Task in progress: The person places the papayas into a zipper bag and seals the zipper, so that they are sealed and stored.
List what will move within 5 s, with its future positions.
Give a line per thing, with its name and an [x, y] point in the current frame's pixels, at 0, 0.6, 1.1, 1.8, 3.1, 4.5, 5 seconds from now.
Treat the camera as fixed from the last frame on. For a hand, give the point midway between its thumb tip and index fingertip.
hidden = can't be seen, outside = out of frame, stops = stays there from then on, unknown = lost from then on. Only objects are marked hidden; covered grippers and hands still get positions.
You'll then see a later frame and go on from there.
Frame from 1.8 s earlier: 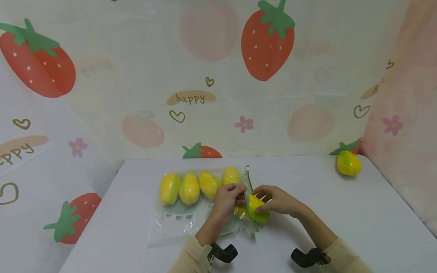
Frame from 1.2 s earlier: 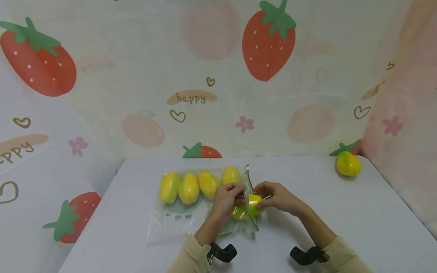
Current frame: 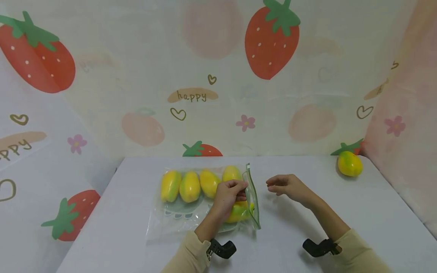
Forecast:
right hand: [261, 182] [283, 165] [299, 155] [314, 150] [333, 152] [340, 160] [343, 161]

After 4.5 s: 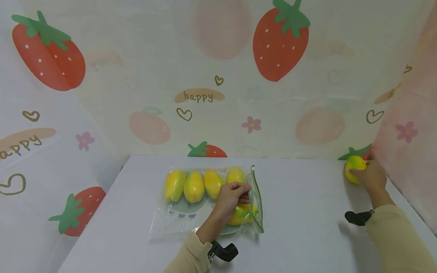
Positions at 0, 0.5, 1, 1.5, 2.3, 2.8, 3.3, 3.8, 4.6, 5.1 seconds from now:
yellow-green papaya: [240, 214] [240, 214] [240, 214] [240, 214] [240, 214] [240, 214] [240, 214] [240, 214] [229, 212] [213, 213]
yellow-green papaya: [356, 170] [357, 171] [351, 171] [342, 175] [316, 184] [303, 192] [290, 200] [280, 209] [266, 209] [251, 209]
right hand: [348, 165] [350, 166] [344, 166] [334, 169] [309, 178] [297, 186] [285, 193] [277, 200] [262, 200] [252, 200]

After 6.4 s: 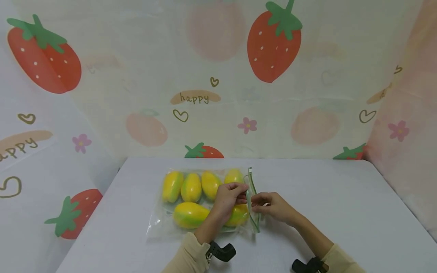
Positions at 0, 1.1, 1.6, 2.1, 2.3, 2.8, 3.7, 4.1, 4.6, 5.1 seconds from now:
left hand: [244, 182] [246, 185] [248, 187] [251, 194] [253, 199] [256, 210] [245, 152] [243, 150] [244, 157] [246, 160]
right hand: [246, 200] [255, 174] [250, 169] [249, 171] [249, 170] [249, 168] [248, 166] stops

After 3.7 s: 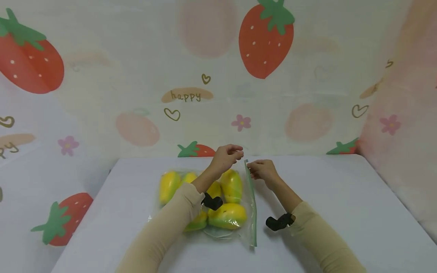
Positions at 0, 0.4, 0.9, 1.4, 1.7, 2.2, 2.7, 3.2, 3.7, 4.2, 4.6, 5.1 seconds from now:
left hand: [240, 150] [237, 148] [239, 155] [241, 158] [241, 159] [241, 159] [241, 159] [240, 158] [237, 154] [237, 155] [238, 157] [239, 159]
right hand: [243, 164] [243, 163] [243, 163] [242, 163] [242, 163] [242, 164] [244, 171] [243, 174] [250, 208] [249, 234] [253, 237] [252, 239]

